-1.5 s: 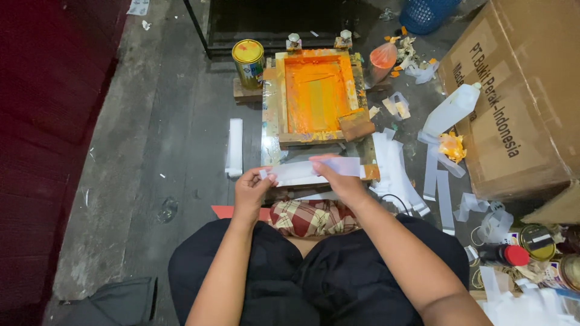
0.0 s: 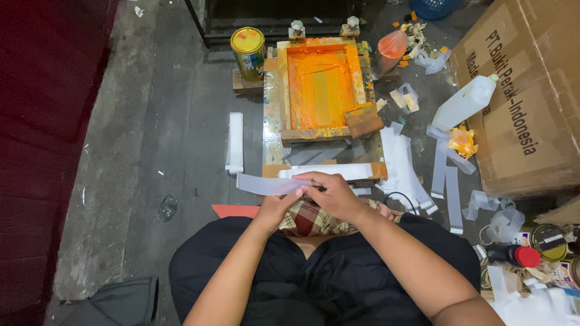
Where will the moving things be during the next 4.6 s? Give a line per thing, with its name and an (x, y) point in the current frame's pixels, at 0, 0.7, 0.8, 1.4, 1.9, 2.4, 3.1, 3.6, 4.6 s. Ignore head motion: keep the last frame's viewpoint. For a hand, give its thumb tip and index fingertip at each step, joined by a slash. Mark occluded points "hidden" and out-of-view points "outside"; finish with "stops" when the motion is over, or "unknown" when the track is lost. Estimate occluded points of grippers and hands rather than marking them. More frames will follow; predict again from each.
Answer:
translucent white plastic strip: (274, 186) (281, 179) (277, 178) (298, 164) (305, 162) (313, 161) (321, 160) (337, 180) (330, 177)
left hand: (303, 193)/(299, 176) (287, 179)/(287, 174) (286, 176)/(287, 172) (262, 165)/(269, 167) (265, 170)/(262, 168) (266, 173)/(265, 163) (274, 176)/(270, 167) (298, 200)/(297, 180) (267, 175)/(281, 177)
right hand: (303, 187)/(293, 174) (315, 183)/(304, 169) (317, 180)/(306, 168) (340, 165)/(332, 152) (354, 157)/(344, 152) (359, 151)/(348, 147) (334, 172)/(324, 144) (300, 187)/(293, 173) (307, 178)/(302, 169)

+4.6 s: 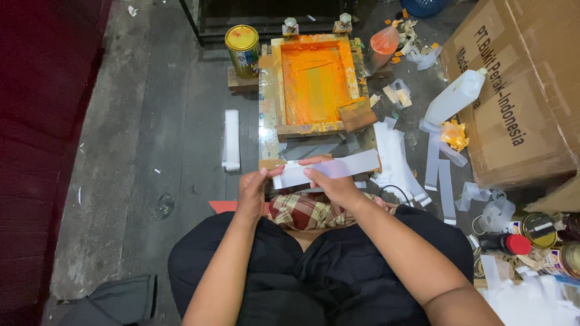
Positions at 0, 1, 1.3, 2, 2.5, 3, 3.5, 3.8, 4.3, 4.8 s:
translucent white plastic strip: (327, 169) (299, 168) (291, 167) (285, 160) (296, 149) (334, 148) (327, 144) (334, 143) (326, 148) (292, 153)
left hand: (266, 168)/(279, 170) (255, 161)/(253, 168) (245, 159)/(244, 167) (247, 165)/(237, 155) (280, 161)/(284, 136) (368, 141)/(370, 119) (335, 137)/(351, 126) (315, 142)/(315, 139) (269, 155)/(275, 159) (254, 175)/(250, 164)
right hand: (305, 170)/(300, 162) (311, 164)/(309, 154) (315, 161)/(313, 151) (328, 154)/(319, 140) (347, 144)/(340, 133) (365, 144)/(362, 135) (381, 140)/(379, 132) (388, 137)/(386, 128) (375, 144)/(372, 132) (331, 144)/(332, 127)

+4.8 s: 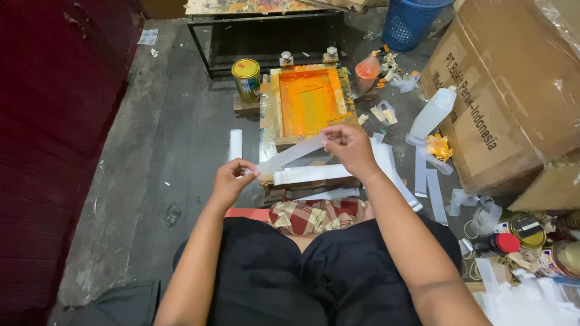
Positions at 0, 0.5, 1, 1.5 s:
translucent white plastic strip: (291, 154) (251, 142) (233, 143) (237, 154)
left hand: (259, 175)/(255, 166) (254, 176)/(245, 169) (233, 172)/(235, 166) (245, 179)/(240, 170)
right hand: (324, 144)/(324, 130) (256, 113)/(251, 112) (240, 117)/(230, 119) (241, 135)/(236, 129)

